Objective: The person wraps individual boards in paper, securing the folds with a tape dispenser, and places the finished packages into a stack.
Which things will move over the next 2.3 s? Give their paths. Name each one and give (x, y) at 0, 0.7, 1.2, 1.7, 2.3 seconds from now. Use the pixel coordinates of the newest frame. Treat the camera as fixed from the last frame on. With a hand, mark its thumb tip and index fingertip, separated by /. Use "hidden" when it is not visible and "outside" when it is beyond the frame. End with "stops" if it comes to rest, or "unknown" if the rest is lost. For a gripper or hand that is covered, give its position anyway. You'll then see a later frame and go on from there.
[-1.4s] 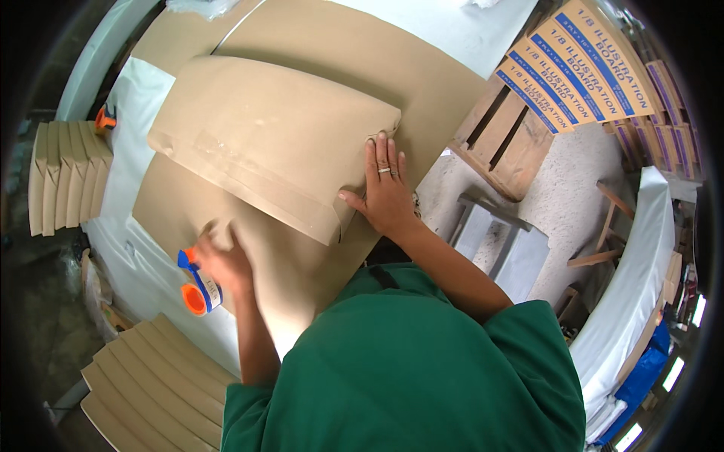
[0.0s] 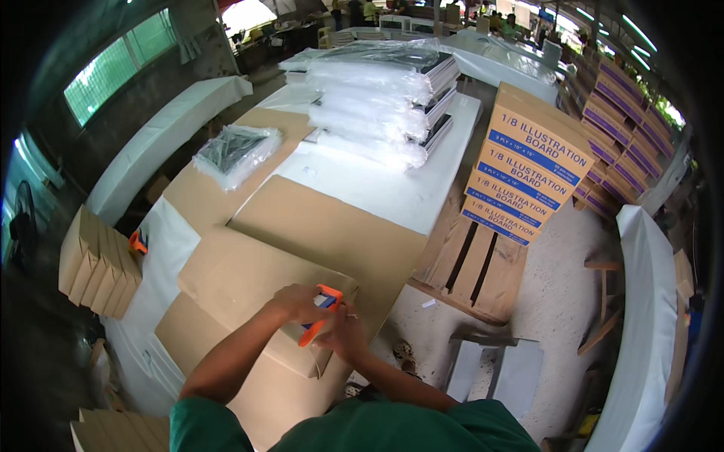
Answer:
brown paper-wrapped package: (266, 292) (269, 302) (266, 296) (263, 298) (304, 266)
blue and orange tape dispenser: (321, 311) (283, 392) (227, 355) (195, 424) (195, 424)
brown kraft paper sheet: (339, 237) (339, 237) (339, 237) (339, 237) (272, 206)
left hand: (329, 315)/(318, 291) (279, 404)/(279, 378) (232, 378)/(208, 348) (232, 372)/(235, 373) (253, 267)/(242, 267)
right hand: (315, 345)/(339, 306) (324, 346)/(333, 295) (311, 328)/(331, 280) (321, 311)/(319, 267) (332, 348)/(316, 328)

